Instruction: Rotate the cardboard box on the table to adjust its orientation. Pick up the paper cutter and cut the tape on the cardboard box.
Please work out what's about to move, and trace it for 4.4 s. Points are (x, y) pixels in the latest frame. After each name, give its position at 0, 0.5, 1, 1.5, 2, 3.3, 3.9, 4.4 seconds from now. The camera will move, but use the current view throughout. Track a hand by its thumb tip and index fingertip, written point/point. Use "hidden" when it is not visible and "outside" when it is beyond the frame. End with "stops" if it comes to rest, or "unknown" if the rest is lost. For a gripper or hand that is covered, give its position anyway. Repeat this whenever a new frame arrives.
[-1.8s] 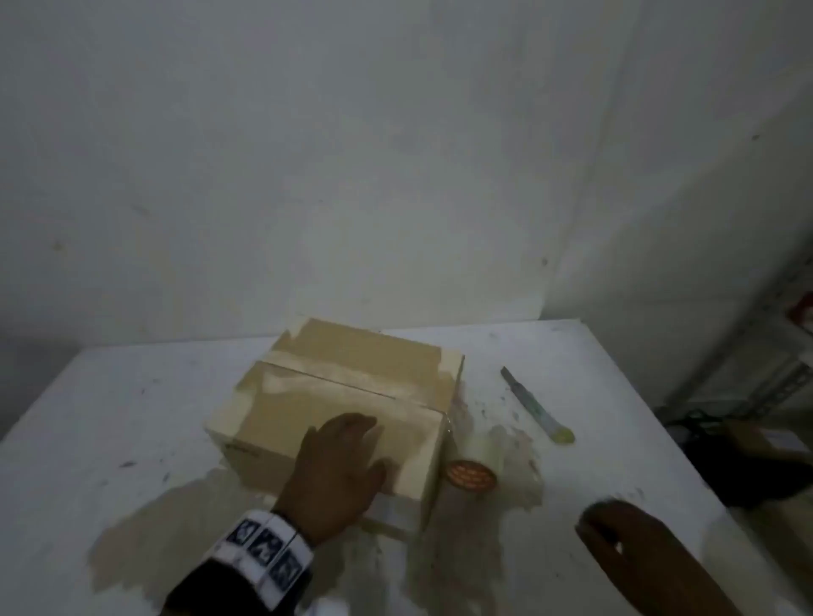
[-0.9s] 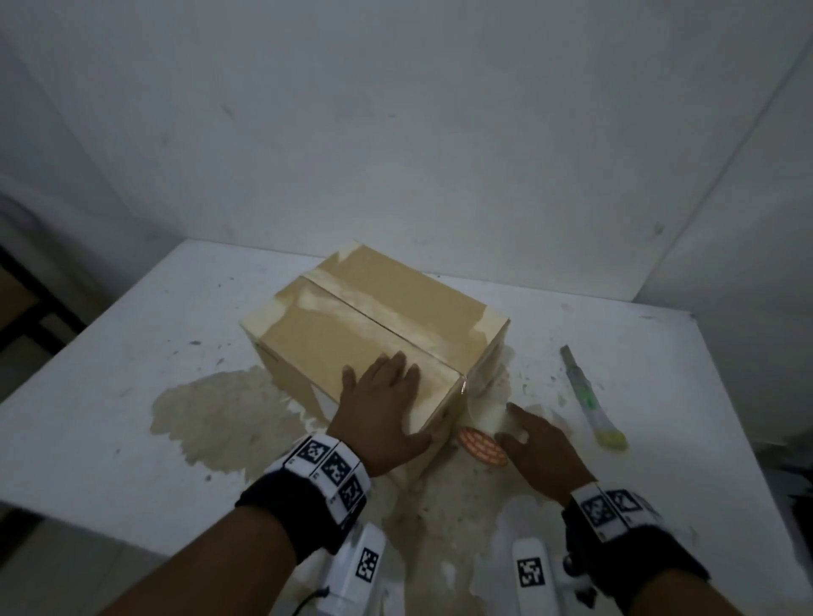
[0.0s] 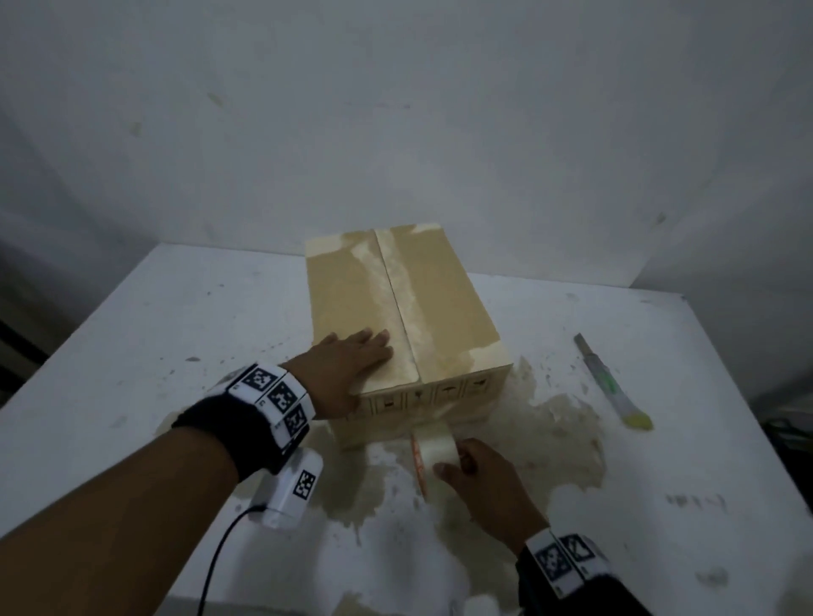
clear tape roll with orange core: (436, 458) (416, 451) (418, 454) (418, 454) (418, 454) (417, 479) (425, 489) (425, 490)
paper cutter with yellow end: (612, 385) (612, 385) (612, 385) (604, 374) (603, 381) (518, 449) (495, 449) (496, 445)
left hand: (360, 397)/(392, 344) (367, 377)/(413, 340) (412, 376)/(412, 353) (428, 361)/(417, 345) (429, 362)/(415, 343) (421, 450)/(407, 455) (428, 458)/(411, 479) (424, 458)/(418, 483)
right hand: (437, 460)/(440, 457) (412, 453)/(420, 457) (486, 433)/(481, 445) (601, 401)/(609, 372) (612, 393)/(610, 387) (468, 450)/(451, 428) (457, 443)/(451, 429) (462, 443)/(449, 431)

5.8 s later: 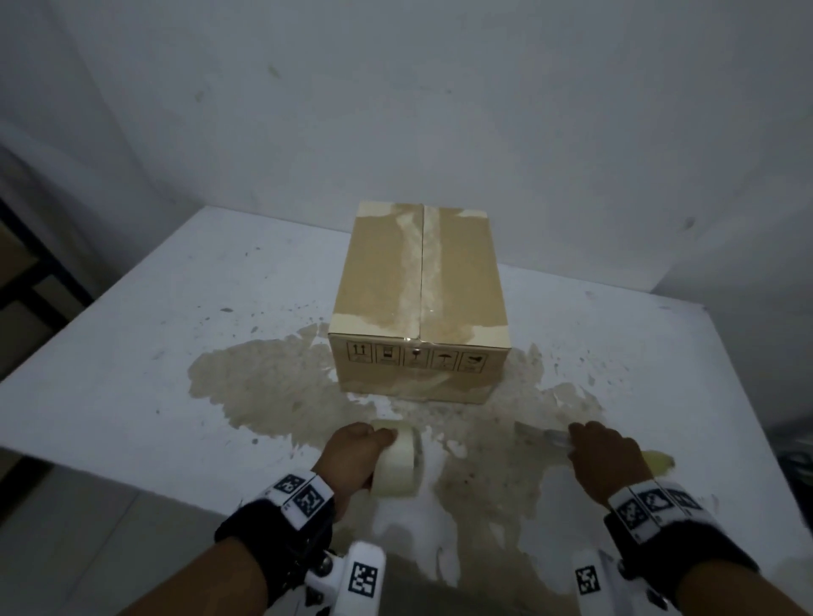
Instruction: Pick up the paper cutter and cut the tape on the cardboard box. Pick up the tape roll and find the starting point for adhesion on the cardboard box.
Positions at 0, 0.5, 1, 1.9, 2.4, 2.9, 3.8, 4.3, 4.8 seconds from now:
clear tape roll with orange core: (395, 458) (322, 357) (387, 255) (402, 256) stops
paper cutter with yellow end: (591, 447) (578, 441) (562, 434) stops
left hand: (393, 431)/(390, 446) (323, 367)/(331, 340) (367, 298)/(383, 281) (386, 299)/(399, 282) stops
right hand: (575, 443)/(568, 423) (531, 423)/(538, 416) (418, 379)/(428, 368) (418, 371)/(413, 382) (430, 379)/(453, 410) (430, 373)/(455, 395) (405, 372)/(403, 373) (419, 357)/(401, 359) (421, 344)/(402, 341)

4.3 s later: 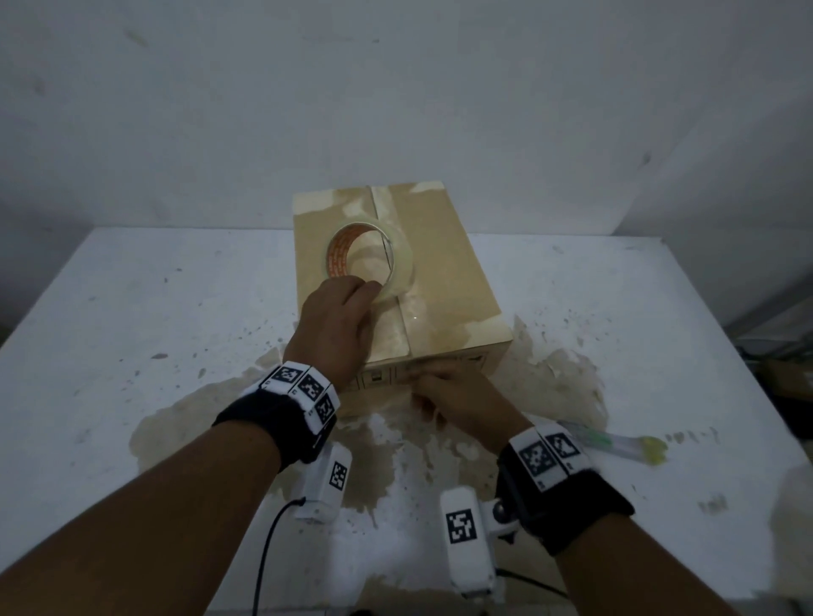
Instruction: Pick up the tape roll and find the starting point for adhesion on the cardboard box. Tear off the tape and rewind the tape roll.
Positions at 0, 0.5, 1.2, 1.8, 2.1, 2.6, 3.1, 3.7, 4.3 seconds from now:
brown cardboard box: (398, 295) (395, 294) (395, 297) (395, 303) (400, 312) stops
clear tape roll with orange core: (368, 259) (368, 259) (366, 260) (356, 271) (350, 284) (362, 294) (408, 316) (398, 360) (412, 365)
left hand: (362, 318)/(371, 290) (362, 318)/(373, 293) (361, 320)/(371, 294) (351, 312)/(354, 298) (354, 313)/(358, 301) (382, 314)/(375, 308) (418, 282)/(415, 206) (443, 264)/(445, 241) (438, 212)/(448, 251)
right hand: (413, 374)/(394, 382) (413, 360)/(392, 364) (432, 359)/(414, 374) (454, 344)/(451, 369) (423, 311)/(429, 272) (387, 259)/(384, 267) (422, 186)/(411, 208) (475, 151)/(465, 185) (470, 147)/(502, 180)

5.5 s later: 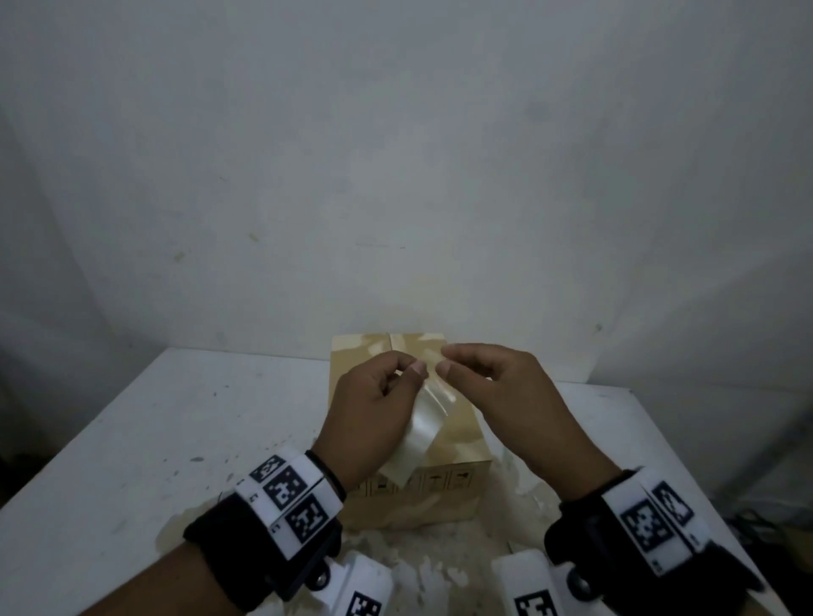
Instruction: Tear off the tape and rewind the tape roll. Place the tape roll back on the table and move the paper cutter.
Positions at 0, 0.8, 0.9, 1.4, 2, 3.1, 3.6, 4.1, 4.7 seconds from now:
brown cardboard box: (406, 431) (406, 431) (406, 431) (406, 431) (406, 431) (406, 431) (406, 431) (396, 422) (398, 393)
clear tape roll with orange core: (413, 433) (420, 432) (420, 431) (419, 431) (419, 426) (403, 399) (407, 442) (428, 460) (519, 458)
left hand: (420, 360)/(435, 379) (426, 364)/(438, 380) (426, 365)/(437, 379) (424, 366)/(438, 379) (427, 366)/(407, 314) (392, 335)/(410, 338) (400, 385)/(415, 389) (365, 492)/(378, 429) (447, 459)/(422, 409)
right hand: (440, 362)/(436, 343) (446, 358)/(438, 353) (447, 356)/(439, 353) (439, 355)/(432, 364) (442, 348)/(439, 362) (422, 399)/(415, 380) (430, 440)/(424, 418) (452, 473)/(443, 446) (540, 475)/(525, 458)

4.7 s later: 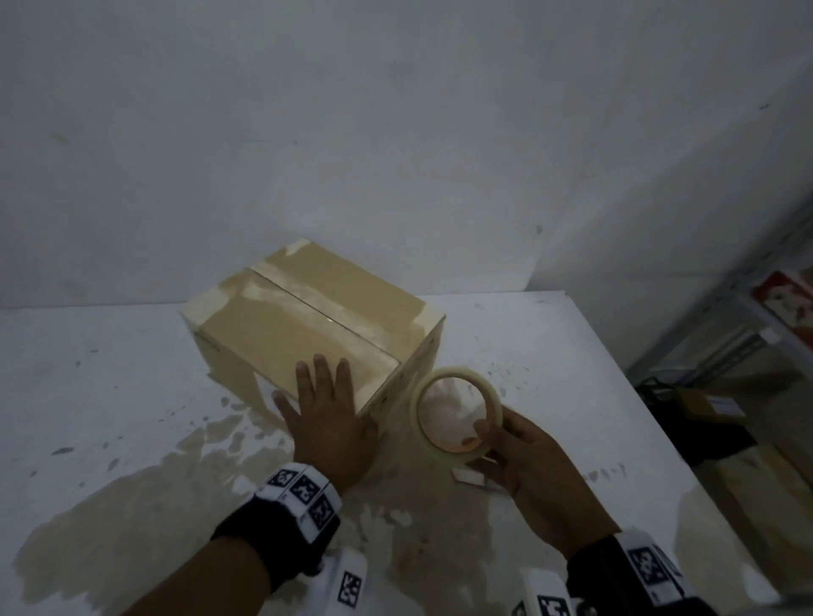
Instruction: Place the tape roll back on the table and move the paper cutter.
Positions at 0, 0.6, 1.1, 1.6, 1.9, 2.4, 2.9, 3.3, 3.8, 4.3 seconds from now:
brown cardboard box: (313, 337) (333, 327) (314, 312) (301, 305) stops
clear tape roll with orange core: (456, 411) (506, 365) (493, 349) (489, 348) (470, 338) (454, 317) stops
paper cutter with yellow end: (502, 486) (502, 486) (502, 486) (502, 486) (502, 486) (502, 486) (502, 486) (523, 486) (452, 359) (424, 334)
left hand: (376, 409)/(340, 354) (420, 401)/(392, 326) (424, 347)/(379, 297) (414, 309)/(373, 286) (401, 300)/(364, 274) (400, 299)/(364, 275) (402, 302)/(367, 278) (399, 306)/(371, 284) (400, 323)/(372, 282) (406, 319)/(372, 281)
right hand: (481, 423)/(464, 400) (527, 369)/(511, 362) (508, 358)/(497, 350) (503, 358)/(493, 353) (481, 341)/(484, 343) (464, 318)/(461, 333) (506, 429)/(511, 430) (555, 509)/(548, 482) (448, 387)/(469, 394) (412, 359)/(431, 357)

